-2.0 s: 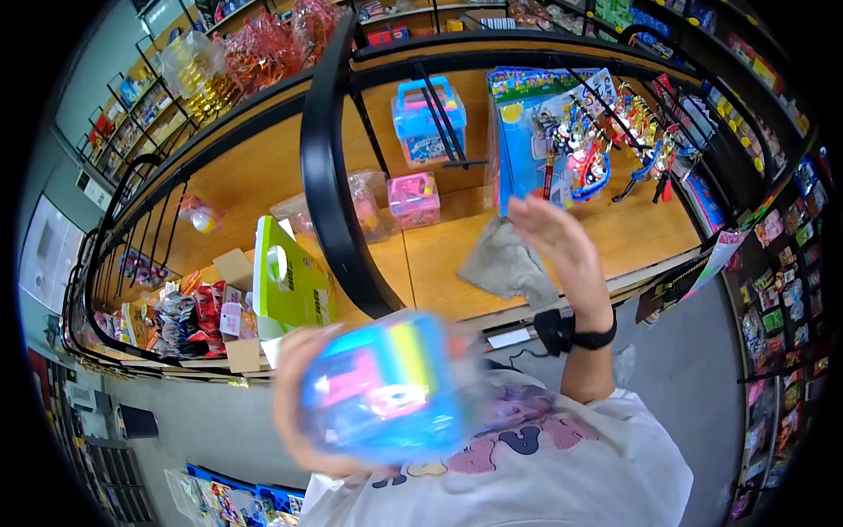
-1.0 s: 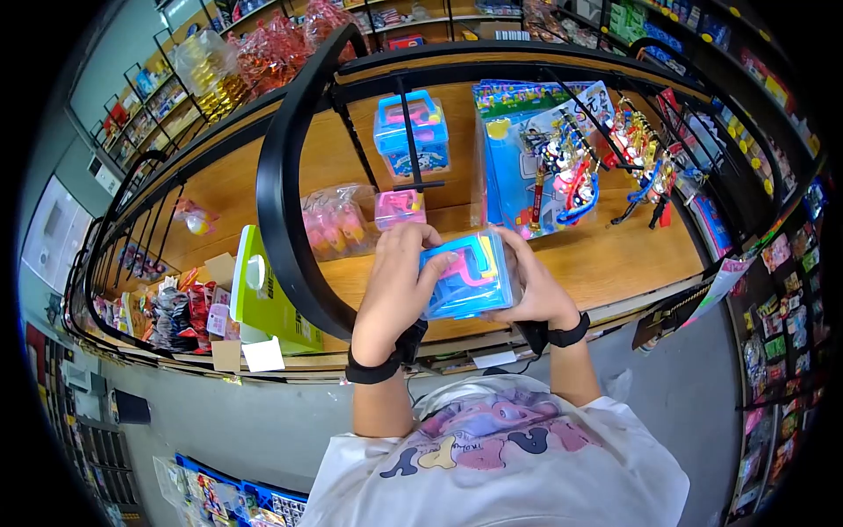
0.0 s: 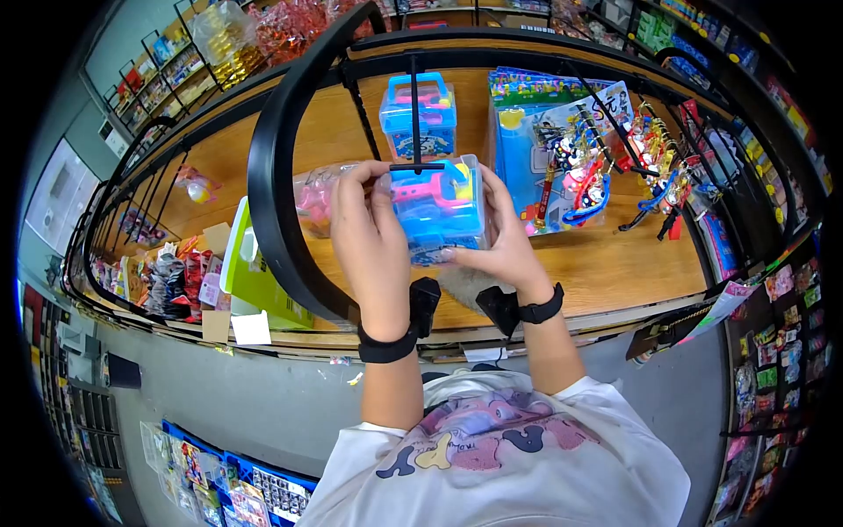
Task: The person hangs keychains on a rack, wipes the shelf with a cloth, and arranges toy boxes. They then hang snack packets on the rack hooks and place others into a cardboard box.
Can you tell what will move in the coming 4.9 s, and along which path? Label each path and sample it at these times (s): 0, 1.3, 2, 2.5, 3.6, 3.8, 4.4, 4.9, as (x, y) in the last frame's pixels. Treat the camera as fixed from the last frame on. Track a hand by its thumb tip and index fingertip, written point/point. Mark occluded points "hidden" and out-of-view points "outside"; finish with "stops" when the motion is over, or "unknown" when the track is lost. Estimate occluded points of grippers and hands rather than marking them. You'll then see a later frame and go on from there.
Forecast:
blue plastic toy box with handle: (436, 211) (419, 153) (419, 158) (419, 162) (419, 162) (419, 162) (419, 162) (421, 148)
pink plastic toy box with handle: (400, 200) (400, 200) (400, 200) (400, 200) (391, 228) (392, 240) (454, 265) (475, 201)
left hand: (382, 186)/(383, 172) (387, 137)/(397, 110) (378, 152)/(382, 118) (433, 363)/(446, 356) (387, 403)/(397, 388) (414, 403)/(426, 390) (405, 245)/(380, 200) (423, 178)/(406, 141)
right hand: (444, 258)/(475, 164) (419, 195)/(462, 133) (424, 198)/(465, 139) (421, 240)/(438, 206) (418, 250)/(420, 215) (424, 270)/(413, 221) (492, 318)/(484, 242) (497, 254)/(480, 189)

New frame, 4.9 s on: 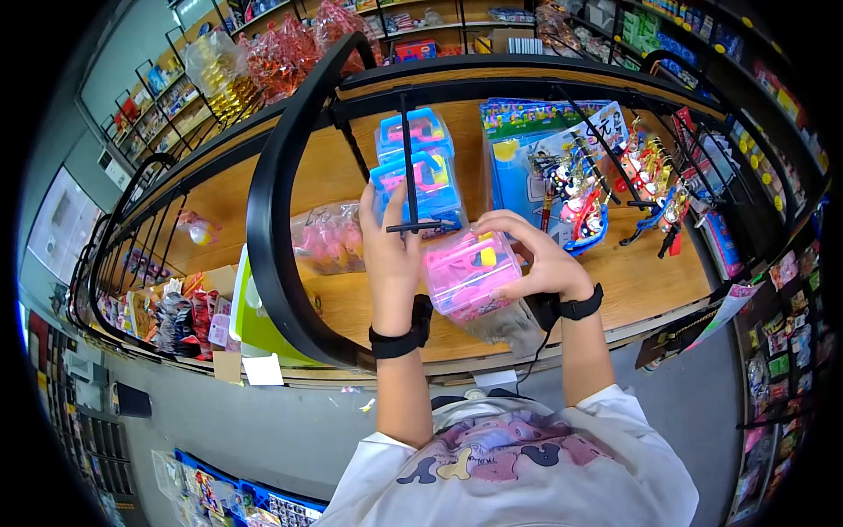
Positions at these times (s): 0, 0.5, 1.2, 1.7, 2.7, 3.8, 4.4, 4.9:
pink plastic toy box with handle: (472, 274) (460, 262) (434, 267) (427, 255) (419, 249) stops
left hand: (422, 221)/(402, 186) (401, 232)/(392, 193) (390, 234)/(383, 224) (386, 214)/(380, 204) (334, 237)/(361, 203) (337, 251)/(370, 214) (322, 468)/(366, 429) (282, 222)/(304, 207)
right hand: (499, 296)/(478, 232) (486, 281)/(473, 218) (444, 282)/(453, 218) (430, 274)/(468, 198) (424, 293)/(459, 195) (433, 284)/(468, 199) (552, 211)/(509, 172) (468, 144)/(454, 141)

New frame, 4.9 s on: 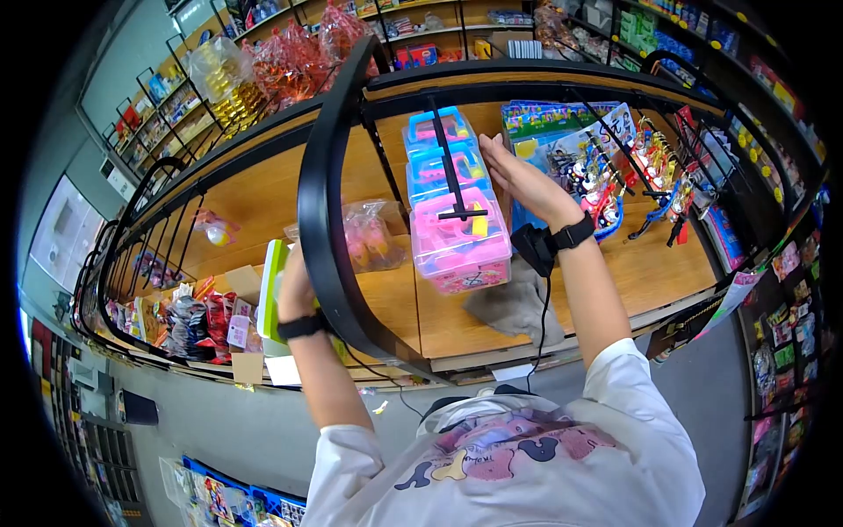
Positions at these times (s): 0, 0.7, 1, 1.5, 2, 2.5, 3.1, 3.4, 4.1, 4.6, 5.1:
left hand: (318, 216)/(335, 203) (394, 161)/(421, 158) (393, 162)/(417, 158) unknown
right hand: (495, 143)/(478, 140) (481, 138)/(464, 136) (477, 144)/(474, 136) (477, 141)/(472, 135) (473, 149)/(472, 136) (484, 154)/(477, 145) (484, 156)/(475, 146) (517, 189)/(508, 164) (475, 278)/(497, 198) stops

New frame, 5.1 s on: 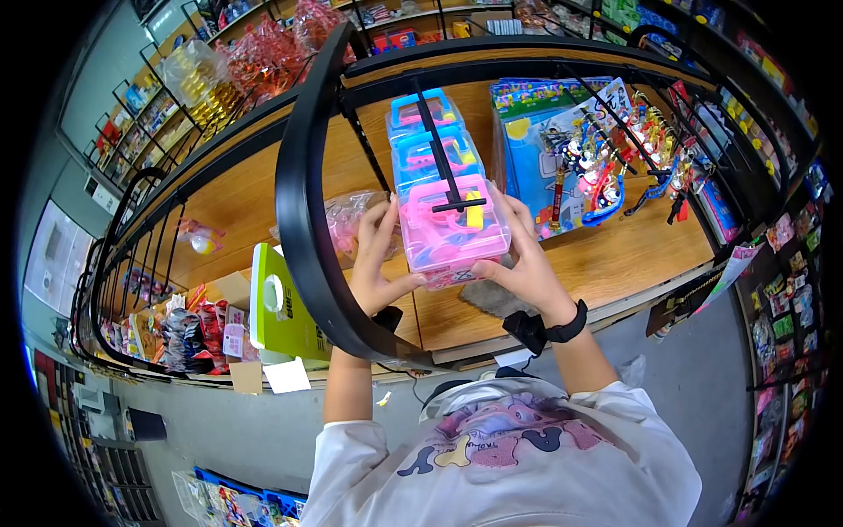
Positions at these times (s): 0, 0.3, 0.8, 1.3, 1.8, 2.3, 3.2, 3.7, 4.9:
grey cleaning cloth: (498, 294) (498, 294) (498, 294) (498, 294) (510, 280) (465, 314) (423, 320) (405, 285) (391, 280)
left hand: (430, 283)/(394, 201) (431, 285)/(393, 202) (433, 285)/(394, 200) (407, 285)/(374, 221) (355, 353)/(356, 349) (374, 357)/(378, 353) (387, 390)/(367, 365) stops
right hand: (469, 271)/(493, 188) (468, 271)/(494, 187) (469, 269)/(495, 186) (493, 272)/(523, 201) (491, 308)/(495, 269) (463, 335)/(450, 302) (471, 344)/(455, 311) (435, 288)/(432, 260) (421, 282)/(418, 258)

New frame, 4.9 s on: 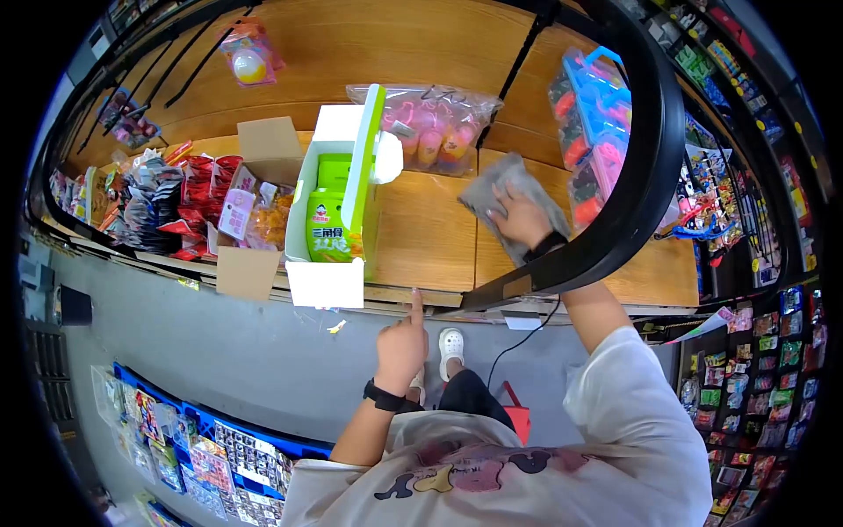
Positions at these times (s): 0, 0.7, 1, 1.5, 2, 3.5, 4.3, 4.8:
grey cleaning cloth: (512, 203) (512, 194) (513, 221) (518, 200) (590, 287) (583, 297) (607, 292) (618, 284)
left hand: (417, 333)/(412, 291) (416, 333)/(412, 292) (416, 331)/(412, 290) (419, 327)/(413, 290) (421, 331)/(415, 290) (424, 325)/(413, 288) (171, 267)/(164, 218) (291, 47)/(261, 42)
right hand: (492, 217)/(495, 191) (485, 197)/(490, 173) (497, 240)/(497, 210) (502, 210)/(503, 186) (566, 289)/(571, 261) (552, 298)/(560, 272) (578, 291)/(589, 267) (579, 295)/(590, 270)

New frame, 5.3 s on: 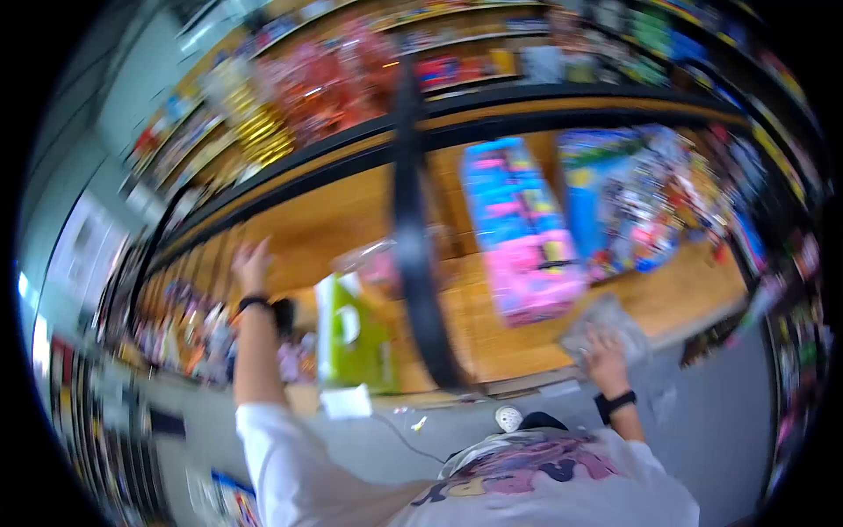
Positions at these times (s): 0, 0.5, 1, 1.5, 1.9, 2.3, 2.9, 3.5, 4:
grey cleaning cloth: (602, 336) (596, 341) (597, 342) (596, 341) (595, 341) (591, 347) (558, 379) stops
pink toy packet with yellow-white ball: (250, 257) (253, 268) (249, 272) (245, 281) (248, 278) (250, 290) stops
left hand: (265, 239)/(258, 243) (266, 250)/(250, 264) (258, 257)/(252, 272) (258, 267)/(247, 280) (265, 276)/(233, 289) (250, 356)/(250, 345) (222, 453)/(228, 451) (204, 402)/(203, 394) (209, 391)/(204, 382)
right hand: (583, 354)/(590, 326) (586, 352)/(589, 325) (587, 353)/(590, 325) (587, 352)/(589, 325) (587, 352)/(589, 323) (590, 360)/(601, 324) (373, 459)/(382, 457) (241, 430)/(237, 420) (243, 382)/(235, 366)

